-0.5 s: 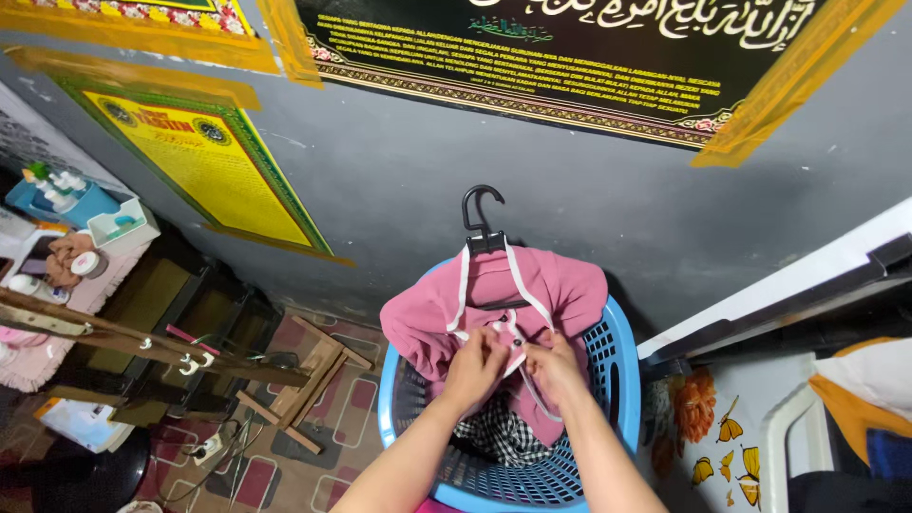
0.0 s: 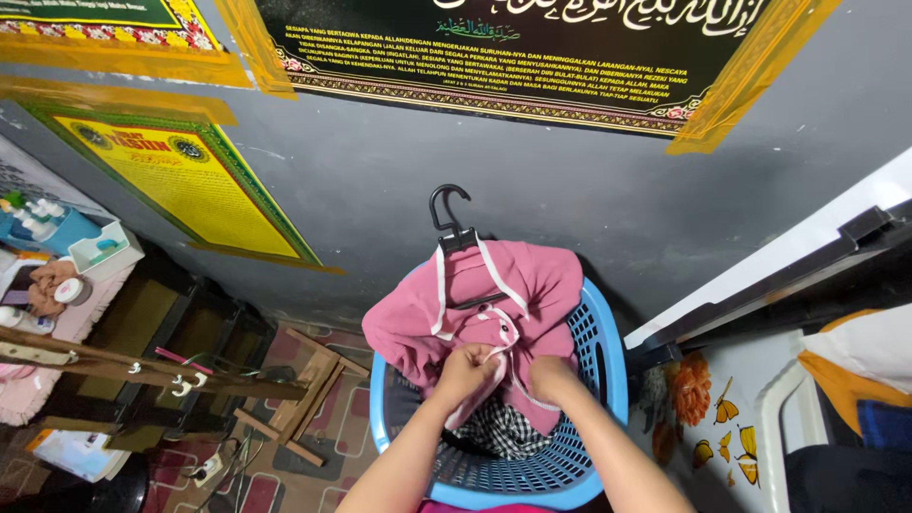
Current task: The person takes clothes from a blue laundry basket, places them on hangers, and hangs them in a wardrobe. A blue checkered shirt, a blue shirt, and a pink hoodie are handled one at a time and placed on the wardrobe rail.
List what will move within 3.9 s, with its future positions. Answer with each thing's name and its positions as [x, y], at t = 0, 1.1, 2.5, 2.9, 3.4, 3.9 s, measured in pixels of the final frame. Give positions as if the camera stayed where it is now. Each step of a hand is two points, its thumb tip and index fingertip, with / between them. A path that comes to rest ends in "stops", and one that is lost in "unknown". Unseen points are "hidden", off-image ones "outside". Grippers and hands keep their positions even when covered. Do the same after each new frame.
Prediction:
pink shirt with white trim: [477, 316] [496, 331] [505, 338] [503, 335] stops
left hand: [500, 361]/[499, 359] [501, 391]/[501, 384] [512, 400]/[519, 384] [516, 397]/[520, 379] [520, 402]/[520, 392] [520, 410]/[525, 410]
right hand: [538, 389]/[536, 383] [531, 416]/[532, 410] [527, 397]/[531, 392] [528, 394]/[540, 380] [535, 390]/[547, 382] [537, 398]/[556, 387]

